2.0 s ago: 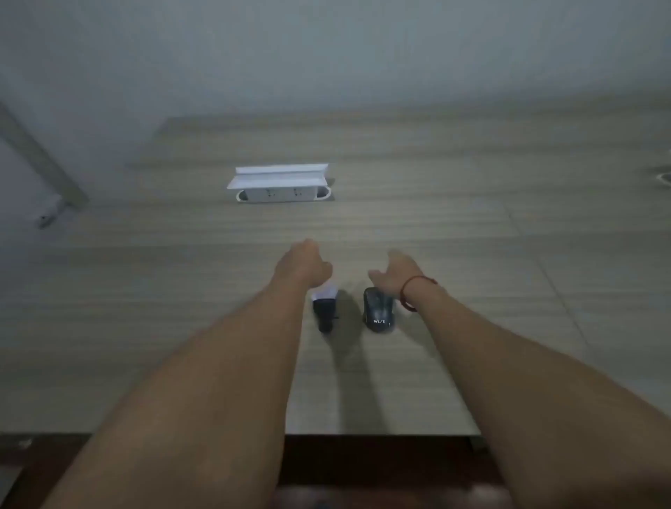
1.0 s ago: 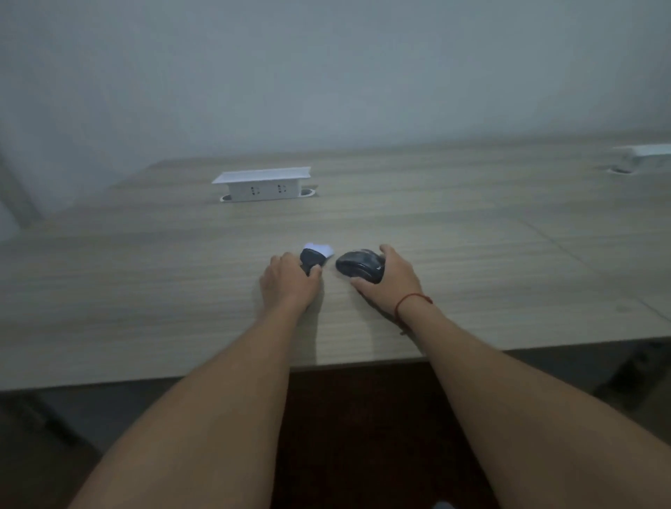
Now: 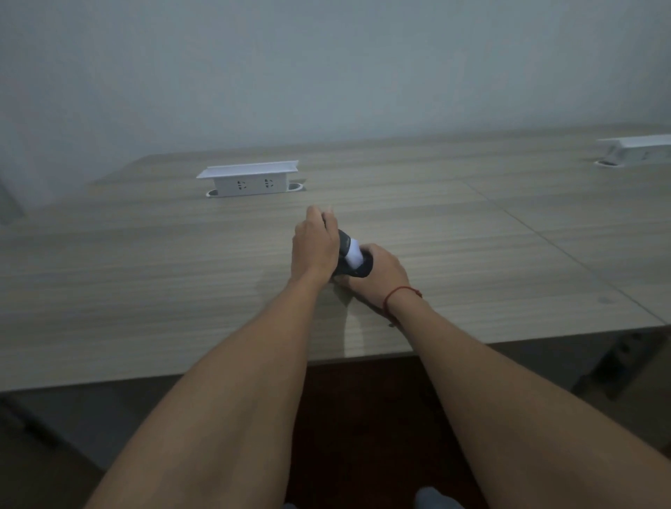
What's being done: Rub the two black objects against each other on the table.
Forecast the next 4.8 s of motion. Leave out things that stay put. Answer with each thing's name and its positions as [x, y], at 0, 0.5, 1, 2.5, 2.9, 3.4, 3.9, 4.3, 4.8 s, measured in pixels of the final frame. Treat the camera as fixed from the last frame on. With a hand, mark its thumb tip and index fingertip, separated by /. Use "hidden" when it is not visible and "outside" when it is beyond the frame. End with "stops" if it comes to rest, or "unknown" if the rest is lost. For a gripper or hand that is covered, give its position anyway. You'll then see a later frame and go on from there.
black brush with white bristles: [344, 245] [353, 235] [342, 243] [320, 247] [312, 250] [306, 255] [302, 253] [310, 239] [300, 248]
black computer mouse: [359, 267] [359, 265] [361, 265] [348, 264] [347, 264] [345, 264] [345, 264] [338, 266] [339, 269]
left hand: [326, 206]/[325, 225] [331, 199]/[331, 219] [323, 213]/[319, 228] [302, 225]/[301, 239] [293, 225]/[292, 241] [284, 230]/[282, 245] [277, 229]/[276, 243] [286, 218]/[289, 231] [275, 224]/[277, 241]
right hand: [332, 279]/[349, 257] [329, 277]/[348, 262] [334, 282]/[349, 259] [339, 277]/[352, 250] [339, 276]/[352, 248] [341, 278]/[351, 246] [349, 273]/[355, 249] [340, 253]/[365, 242] [349, 253]/[358, 248]

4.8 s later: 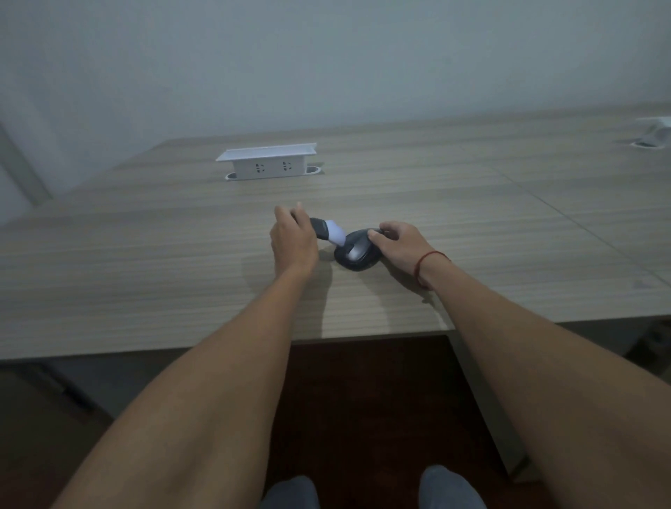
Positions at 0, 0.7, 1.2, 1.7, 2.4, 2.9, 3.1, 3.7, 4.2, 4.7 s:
black brush with white bristles: [321, 228] [321, 240] [315, 235] [326, 223] [323, 229] [326, 231] [335, 236] [320, 236] [324, 222] [332, 219]
left hand: [296, 204]/[298, 220] [297, 211]/[295, 226] [294, 207]/[295, 224] [302, 202]/[305, 218] [297, 204]/[302, 221] [301, 205]/[305, 223] [314, 209]/[313, 224] [297, 207]/[297, 222] [298, 199]/[303, 213] [309, 193]/[312, 209]
right hand: [370, 233]/[379, 229] [371, 235]/[376, 228] [354, 232]/[378, 228] [354, 230]/[363, 226] [367, 236]/[367, 231] [370, 234]/[367, 230] [370, 233]/[369, 228] [367, 235]/[362, 230] [370, 235]/[363, 232] [349, 258]/[366, 235]

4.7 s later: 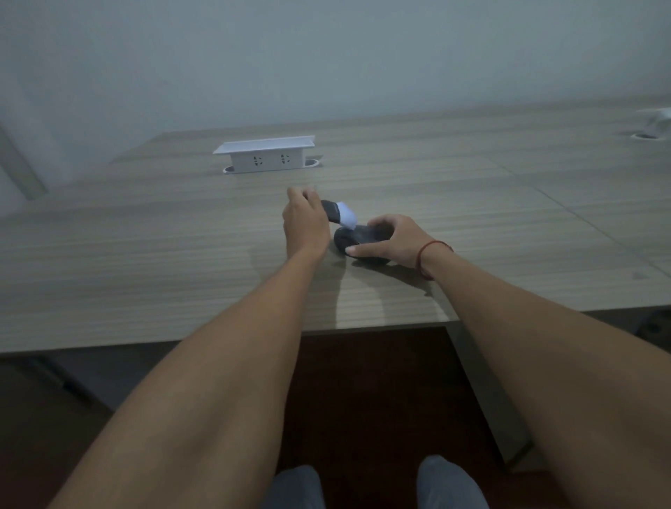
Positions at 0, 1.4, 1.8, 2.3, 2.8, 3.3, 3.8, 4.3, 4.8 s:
black brush with white bristles: [330, 211] [335, 218] [336, 217] [331, 218] [304, 230] [315, 229] [320, 234] stops
black computer mouse: [362, 240] [352, 245] [349, 247] [348, 246] [359, 235] [355, 232] [357, 238] stops
left hand: [308, 185]/[310, 202] [313, 191]/[315, 207] [312, 190]/[313, 206] [306, 192]/[308, 206] [281, 202]/[283, 219] [294, 203]/[297, 220] [297, 216]/[292, 224] [309, 217]/[316, 234] [303, 215]/[310, 234]
right hand: [348, 251]/[365, 227] [363, 236]/[373, 220] [347, 239]/[366, 222] [349, 242]/[363, 220] [360, 224]/[375, 215] [337, 236]/[358, 220] [356, 224]/[356, 217] [354, 223]/[356, 217] [350, 224]/[358, 229]

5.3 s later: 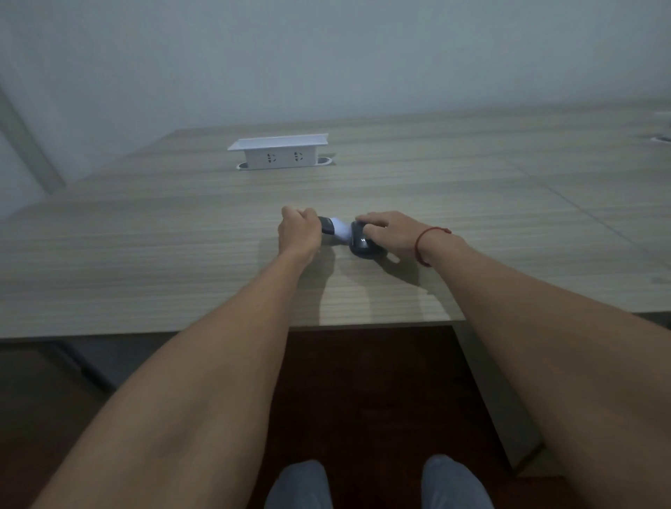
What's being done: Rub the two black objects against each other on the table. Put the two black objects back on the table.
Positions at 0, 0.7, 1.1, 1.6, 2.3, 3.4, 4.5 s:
black brush with white bristles: [327, 226] [316, 229] [317, 233] [332, 241] [330, 230] [321, 221] [313, 231]
black computer mouse: [366, 239] [366, 241] [367, 246] [369, 244] [368, 243] [364, 246] [353, 233]
left hand: [304, 208]/[299, 216] [293, 211]/[295, 220] [295, 213]/[302, 224] [319, 215]/[321, 232] [310, 212]/[306, 222] [293, 206]/[287, 210] [320, 237]/[303, 250]
right hand: [363, 231]/[355, 224] [349, 231]/[377, 229] [346, 224]/[379, 235] [355, 219]/[385, 231] [347, 222]/[379, 235] [360, 217]/[380, 234] [340, 224]/[376, 229]

